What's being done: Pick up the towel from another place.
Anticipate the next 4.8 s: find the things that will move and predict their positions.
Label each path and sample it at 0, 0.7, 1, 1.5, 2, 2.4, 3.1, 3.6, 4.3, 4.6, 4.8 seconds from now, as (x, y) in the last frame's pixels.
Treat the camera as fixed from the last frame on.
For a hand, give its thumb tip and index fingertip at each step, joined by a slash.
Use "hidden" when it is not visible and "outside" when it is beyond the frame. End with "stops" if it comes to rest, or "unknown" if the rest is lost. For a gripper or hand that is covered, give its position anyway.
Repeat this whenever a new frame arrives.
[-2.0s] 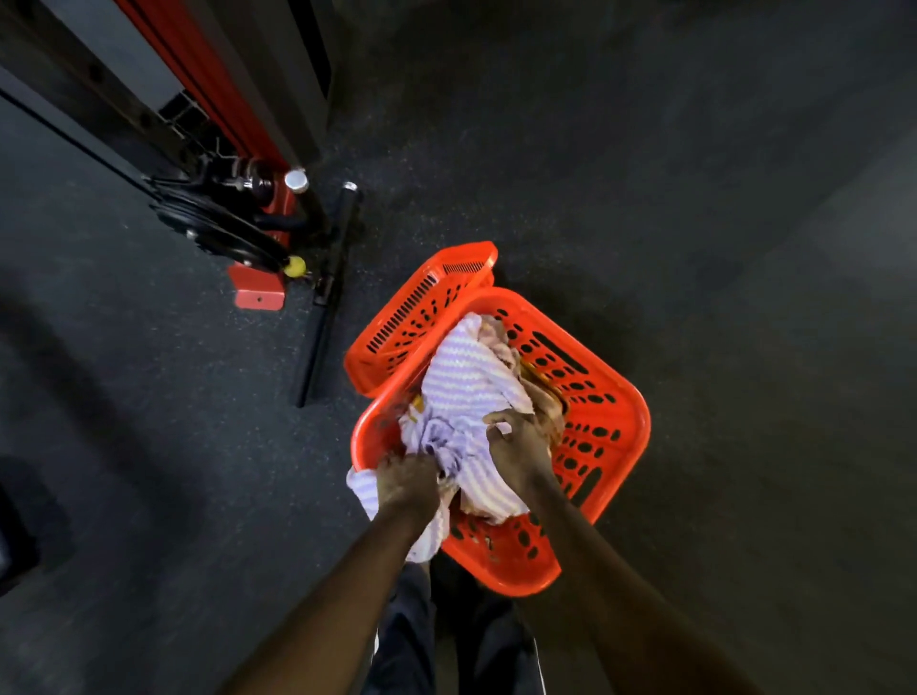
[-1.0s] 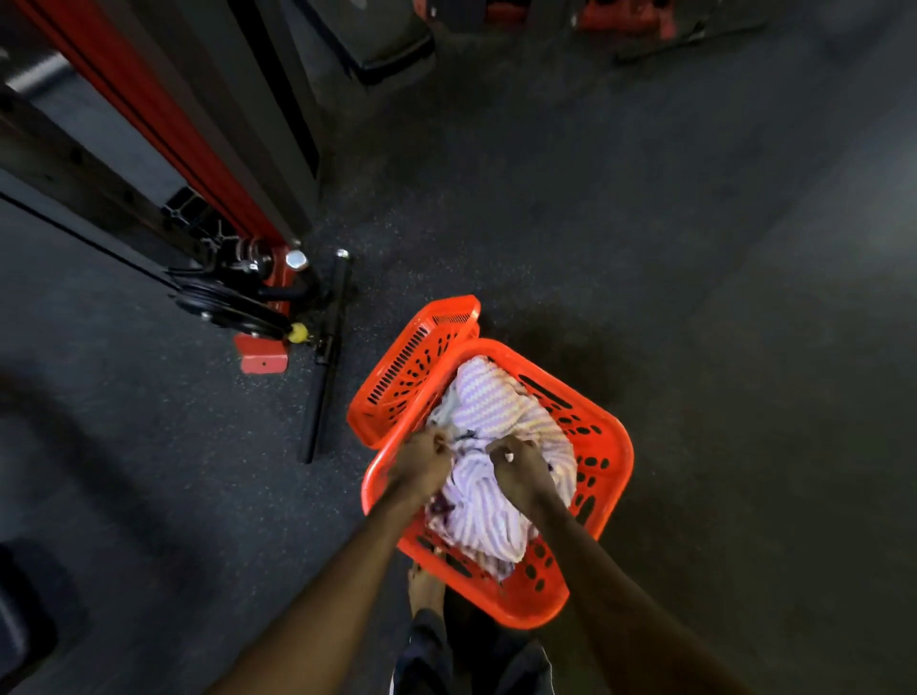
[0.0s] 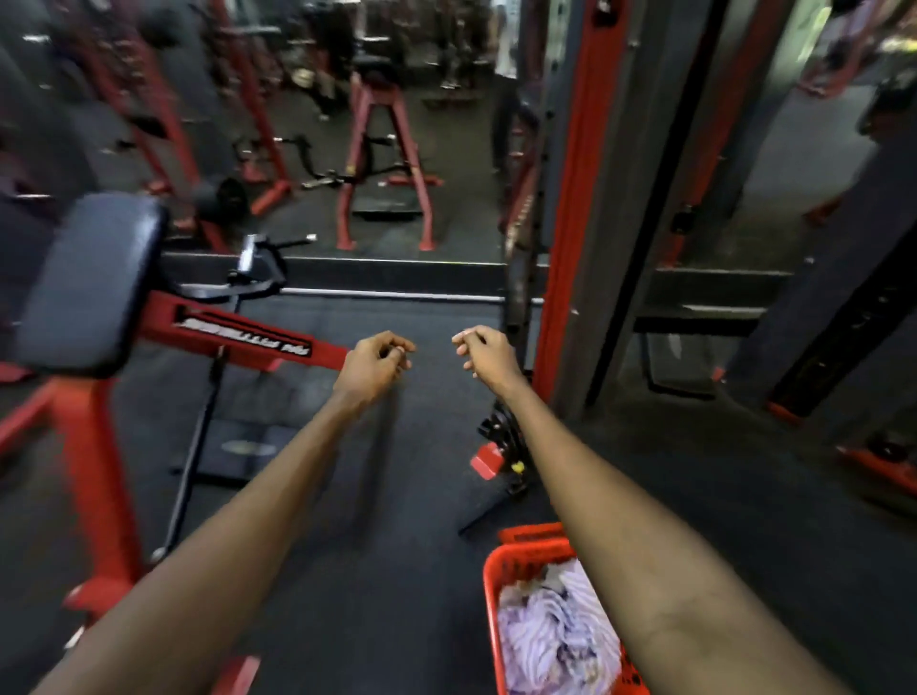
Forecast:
left hand: (391, 358)/(411, 357) outside unknown
right hand: (470, 341)/(456, 348) outside unknown

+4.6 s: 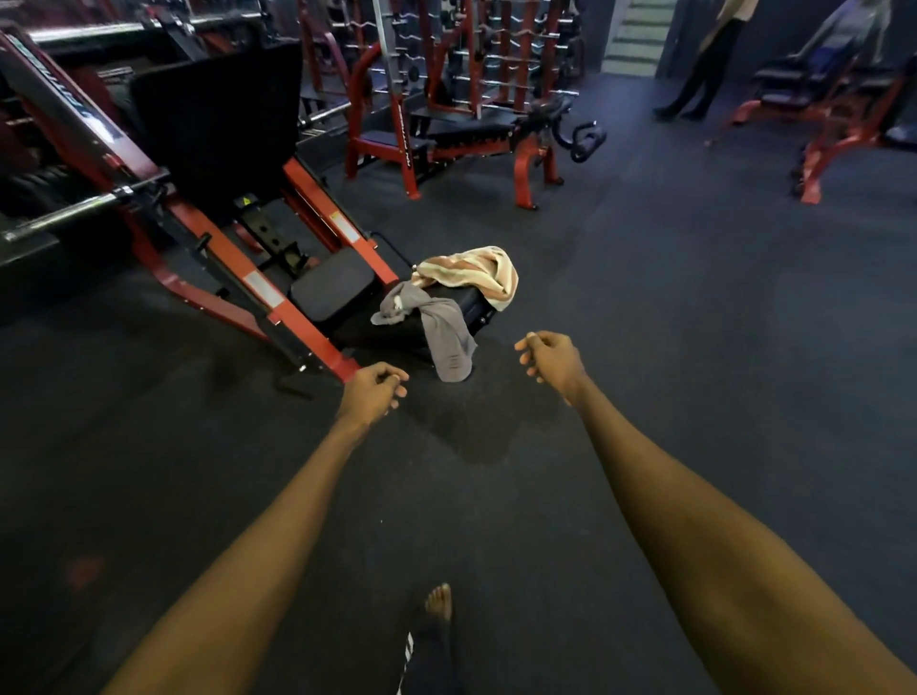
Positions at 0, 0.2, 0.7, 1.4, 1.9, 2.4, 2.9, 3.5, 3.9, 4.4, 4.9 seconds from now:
gray towel: (438, 327) (438, 327) (438, 327) (438, 327) (427, 323) (421, 334) (428, 310) (499, 289) (580, 310) (561, 312) (579, 304)
orange and cream striped towel: (473, 274) (473, 274) (473, 274) (473, 274) (473, 274) (473, 274) (473, 274) (473, 274) (470, 271) (464, 295) (511, 271)
left hand: (391, 379)/(406, 381) (393, 322)/(405, 324) (399, 264)/(408, 265) (385, 233)/(393, 233) (385, 243)/(391, 244) (396, 243)/(401, 244) (426, 204)/(432, 206) (473, 192)/(478, 195) (503, 229)/(500, 229) (497, 274)/(499, 256) (547, 211)/(546, 212)
right hand: (533, 335)/(518, 354) (511, 293)/(500, 309) (491, 239)/(481, 248) (441, 230)/(436, 238) (424, 285)/(437, 286) (425, 297)/(428, 301) (435, 261)/(436, 268) (517, 223)/(529, 233) (576, 242)/(576, 256) (580, 257)/(582, 265) (602, 245)/(601, 258)

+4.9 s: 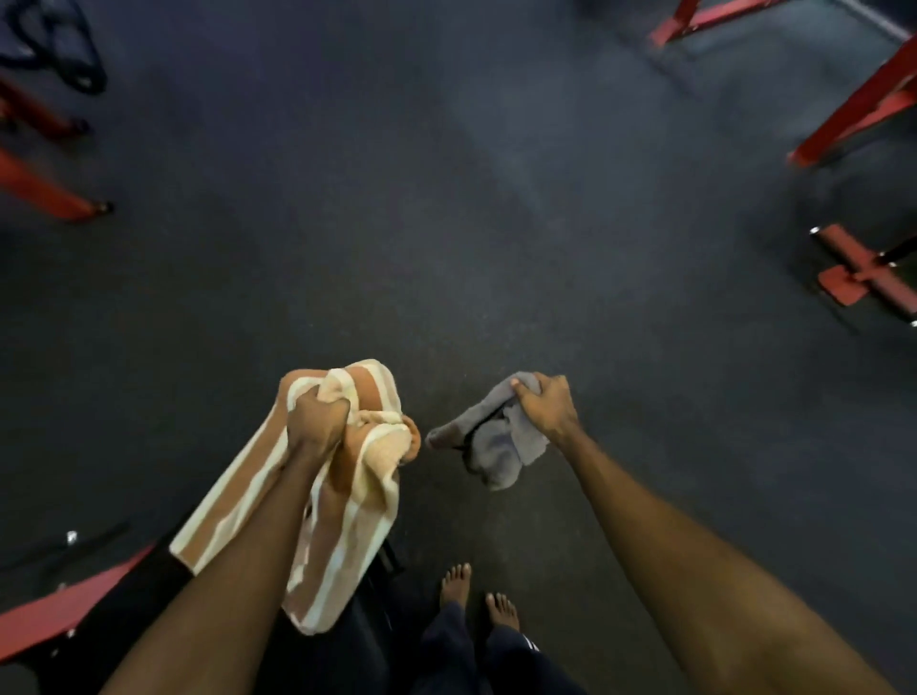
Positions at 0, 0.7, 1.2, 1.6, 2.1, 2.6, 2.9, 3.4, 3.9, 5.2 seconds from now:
gray towel: (496, 430) (800, 448) outside outside outside outside outside outside outside outside
orange and cream striped towel: (332, 466) (653, 333) (891, 390) outside outside outside outside outside outside outside
left hand: (348, 393)/(344, 393) (769, 268)/(747, 249) outside outside outside outside outside outside outside unknown
right hand: (517, 379)/(519, 387) outside outside outside outside outside outside unknown

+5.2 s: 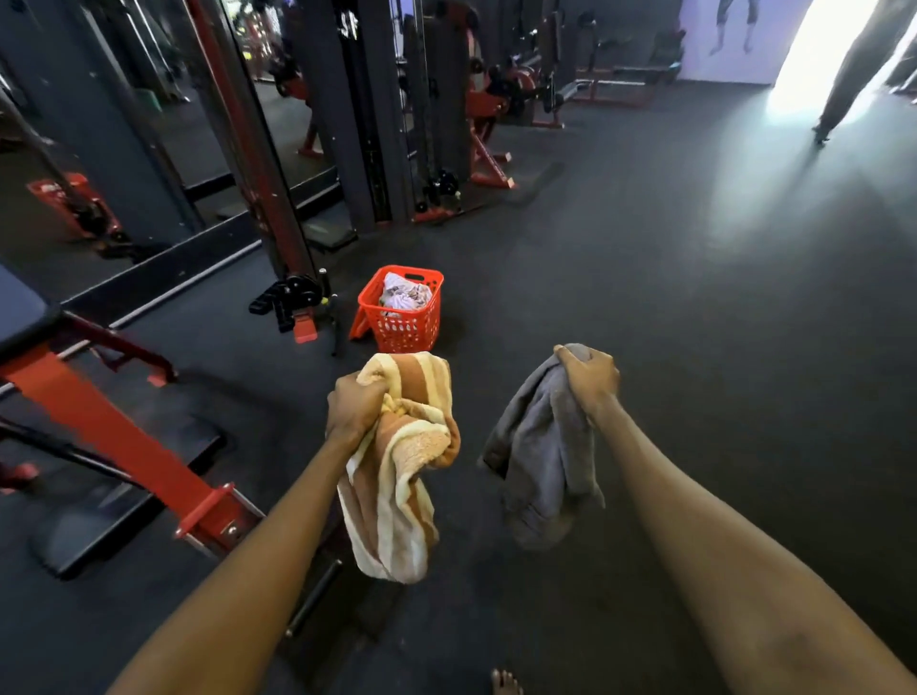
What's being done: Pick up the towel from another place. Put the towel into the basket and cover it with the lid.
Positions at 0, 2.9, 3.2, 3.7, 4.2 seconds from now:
orange and cream striped towel: (397, 459) (379, 220) (395, 280) (407, 337) (403, 329)
left hand: (381, 382)/(382, 376) (361, 175)/(363, 173) (387, 235)/(383, 237) (403, 291)/(392, 299) (395, 286)/(384, 291)
right hand: (555, 340)/(558, 348) (401, 195)/(398, 204) (389, 227)/(391, 235) (397, 290)/(396, 293) (393, 285)/(392, 289)

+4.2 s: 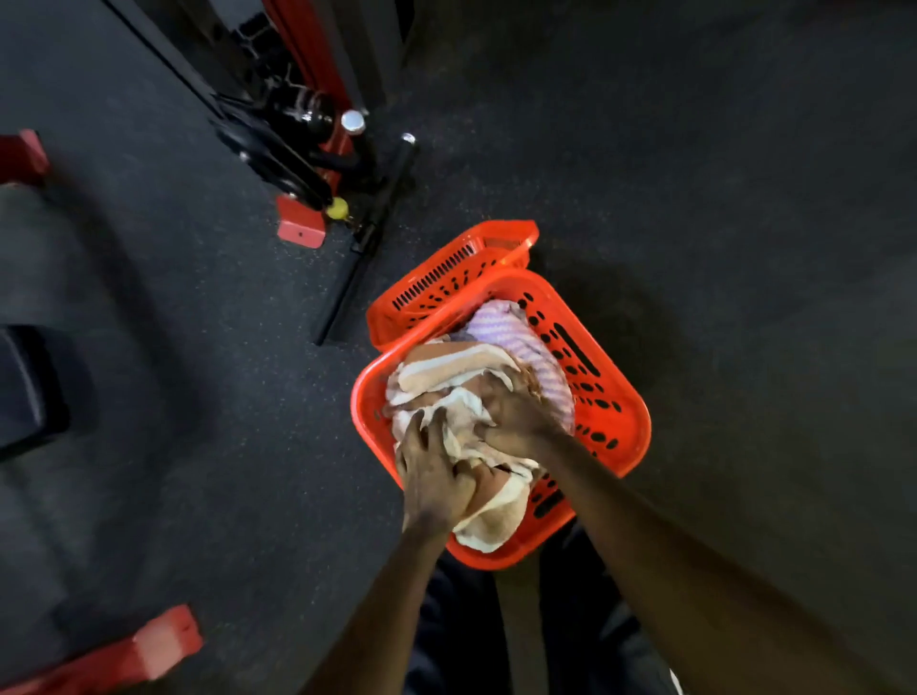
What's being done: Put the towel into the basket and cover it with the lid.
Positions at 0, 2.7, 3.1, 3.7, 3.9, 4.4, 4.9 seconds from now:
orange and cream striped towel: (461, 430) (481, 440) (481, 440) (481, 440) hidden hidden hidden
red perforated basket lid: (447, 278) (402, 294) (368, 306) (436, 381) (484, 417) (503, 394) (501, 413)
left hand: (467, 462)/(439, 412) (288, 316)/(296, 355) (143, 441)/(191, 435) (57, 526)/(177, 480) (252, 493)/(302, 511) (365, 439)/(385, 426) (432, 428)/(375, 424)
right hand: (472, 422)/(482, 379) (355, 309)/(387, 277) (313, 332)/(356, 272) (598, 215)/(568, 217) (606, 308)/(601, 305) (585, 316)/(584, 317) (543, 367)/(565, 317)

